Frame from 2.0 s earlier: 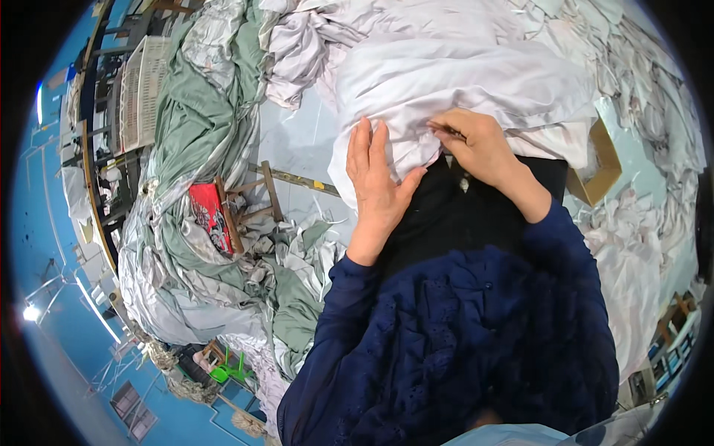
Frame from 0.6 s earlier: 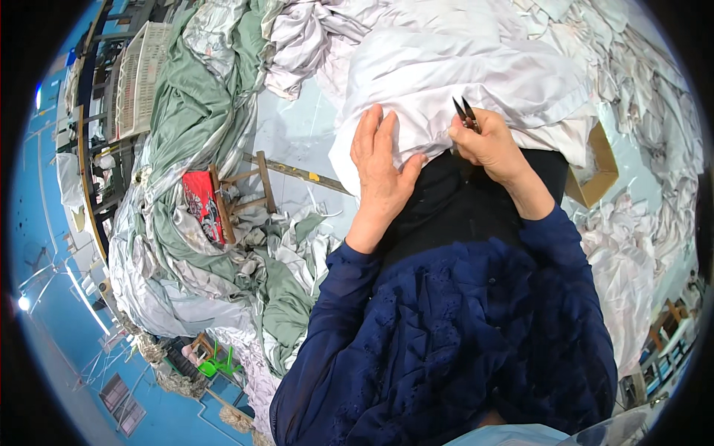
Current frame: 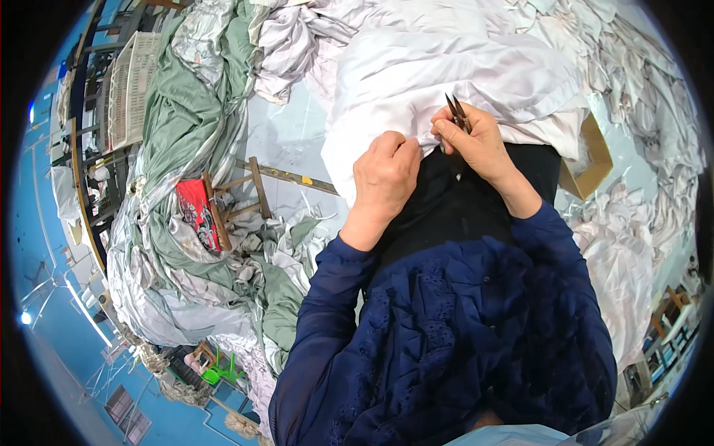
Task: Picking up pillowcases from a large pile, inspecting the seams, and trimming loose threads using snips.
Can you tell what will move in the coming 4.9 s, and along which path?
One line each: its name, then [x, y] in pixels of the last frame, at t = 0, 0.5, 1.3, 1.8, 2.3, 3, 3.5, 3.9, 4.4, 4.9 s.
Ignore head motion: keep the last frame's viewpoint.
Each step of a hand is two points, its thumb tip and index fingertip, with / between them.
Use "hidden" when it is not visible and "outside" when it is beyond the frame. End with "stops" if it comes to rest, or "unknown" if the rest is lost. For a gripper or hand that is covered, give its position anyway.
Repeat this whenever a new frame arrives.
black thread snips: [460, 116] [463, 132] [462, 133] [464, 134] [464, 134] [466, 133] [467, 133] [466, 133] [465, 136] [456, 145]
left hand: [413, 149]/[414, 143] [402, 148]/[401, 148] [379, 144]/[386, 150] [423, 156]/[411, 144] [412, 145]/[408, 148] [380, 144]/[374, 150] [440, 152]/[433, 136] [421, 136]/[419, 139] [428, 114]/[429, 120] [383, 128]/[386, 131]
right hand: [437, 123]/[434, 124] [438, 136]/[447, 147] [436, 141]/[450, 152] [437, 142]/[451, 153] [438, 141]/[453, 153] [441, 141]/[453, 150] [442, 141]/[453, 151] [442, 141]/[454, 151] [441, 146]/[452, 152] [435, 157]/[443, 161]

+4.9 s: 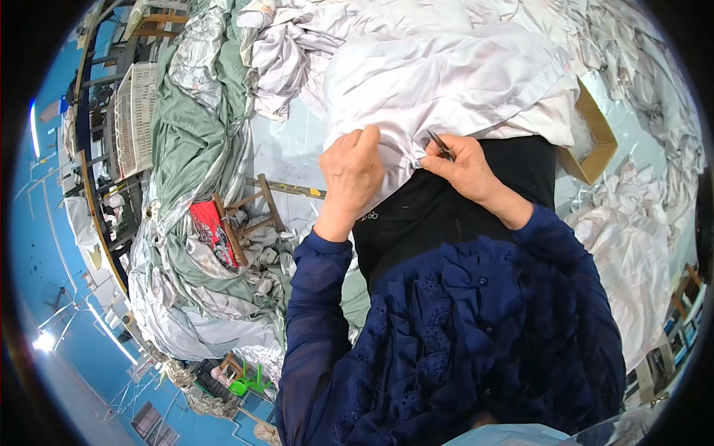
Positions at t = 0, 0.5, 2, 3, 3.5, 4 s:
black thread snips: [442, 147] [448, 143] [449, 144] [450, 149] [456, 144] [450, 157]
left hand: [367, 140]/[371, 143] [403, 153]/[402, 140] [386, 141]/[389, 143] [332, 173]/[335, 168] [406, 171]/[395, 164] [391, 175]/[387, 175]
right hand: [422, 162]/[431, 165] [425, 156]/[439, 162] [426, 158]/[439, 163] [428, 162]/[439, 166] [432, 155]/[445, 163] [440, 168]/[443, 157]

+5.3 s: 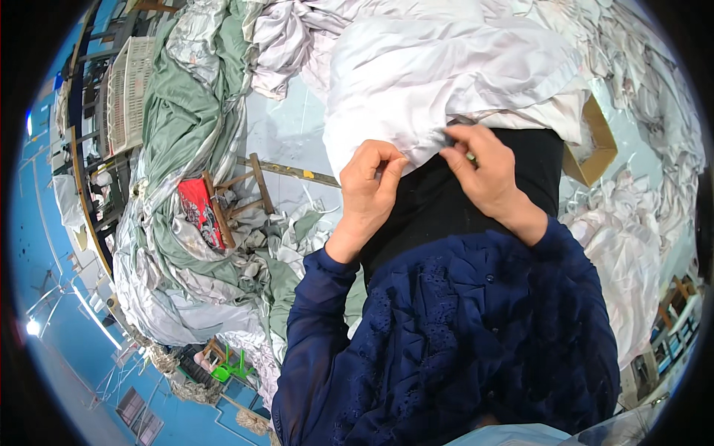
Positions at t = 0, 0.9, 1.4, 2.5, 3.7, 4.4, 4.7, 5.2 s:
white pillowcase: [433, 76] [446, 70] [444, 73] [443, 76] [451, 70] [451, 70] [451, 70] [428, 88]
black thread snips: [460, 146] [460, 128] [465, 143] hidden [468, 151] [505, 151] [652, 152] [522, 100]
left hand: [400, 156]/[396, 158] [429, 126]/[425, 127] [424, 136]/[422, 137] [425, 144]/[423, 145] [379, 145]/[390, 144] [396, 141]/[448, 125] [364, 170]/[347, 136] [350, 202]/[347, 177]
right hand: [443, 149]/[447, 132] [440, 133]/[450, 148] [458, 143]/[446, 147] unknown

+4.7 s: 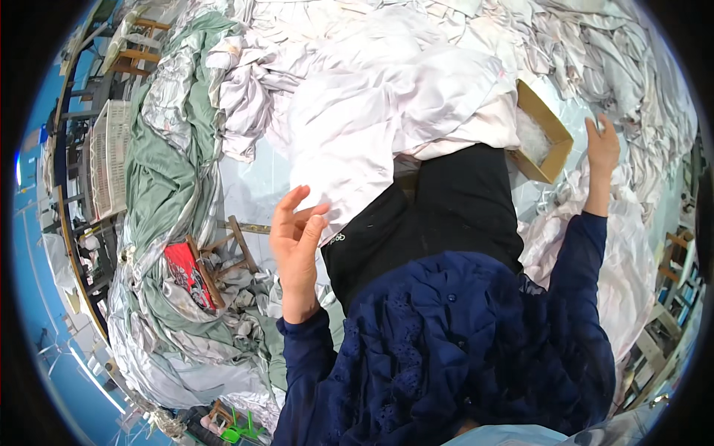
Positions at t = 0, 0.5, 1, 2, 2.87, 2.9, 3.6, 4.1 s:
white pillowcase: [383, 109] [369, 133] [379, 110] [381, 124] [379, 129] [379, 128] [378, 137] [380, 136]
black thread snips: [599, 126] [455, 122] [579, 41] [444, 160] [451, 188] [436, 188] [419, 196] [421, 198]
left hand: [321, 216]/[303, 189] [321, 249]/[315, 226] [312, 214]/[308, 213] [314, 216]/[313, 200] [393, 188]/[401, 194] [393, 189]/[401, 194] [397, 195]/[405, 197] [399, 195]/[408, 198]
right hand: [588, 115]/[593, 113] [463, 125]/[441, 106] [569, 37]/[566, 25] [452, 158]/[437, 149] [433, 196]/[435, 167] [430, 197]/[432, 171] [419, 201]/[419, 188] [423, 197]/[423, 187]

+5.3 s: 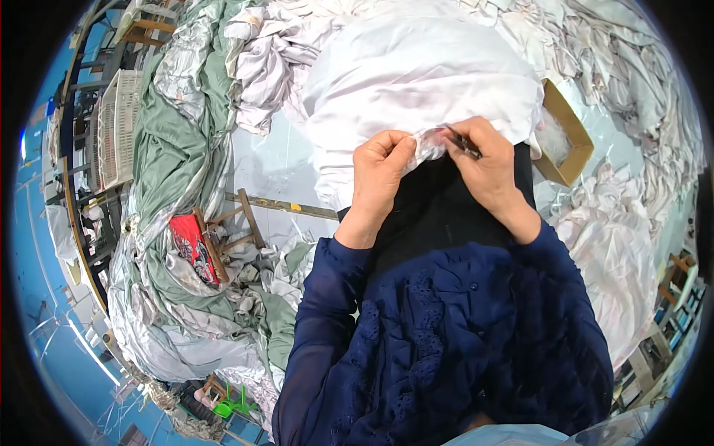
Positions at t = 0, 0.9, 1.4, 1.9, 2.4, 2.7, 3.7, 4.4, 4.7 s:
black thread snips: [466, 144] [458, 131] [447, 150] [441, 148] [443, 146] [455, 131] [466, 150] [442, 149] [457, 140]
right hand: [444, 142]/[447, 129] [442, 137]/[447, 135] [435, 155]/[438, 138] [430, 151]/[431, 137] [431, 150]/[431, 138] [441, 139]/[440, 128] [445, 145]/[447, 137] [433, 157]/[435, 140] [441, 148]/[444, 129]

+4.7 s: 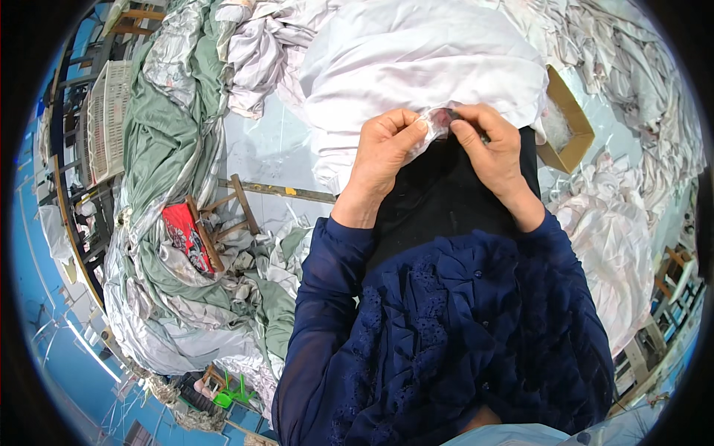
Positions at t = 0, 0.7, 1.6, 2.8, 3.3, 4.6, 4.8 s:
white pillowcase: [421, 76] [416, 76] [412, 67] [419, 67] [426, 61] [442, 59] [448, 57]
black thread snips: [465, 122] [501, 100] [422, 102] [652, 141] hidden [650, 146] hidden
left hand: [426, 121]/[427, 129] [332, 161]/[333, 157] [295, 114]/[295, 116] [342, 104]/[341, 96] [385, 103]/[379, 84] [396, 98]/[391, 71] [442, 108]/[451, 70]
right hand: [448, 129]/[451, 110] [478, 104]/[481, 104] [415, 105]/[406, 85] [661, 129]/[660, 130] [596, 110]/[598, 96] [646, 140]/[647, 143] [635, 131]/[636, 131]

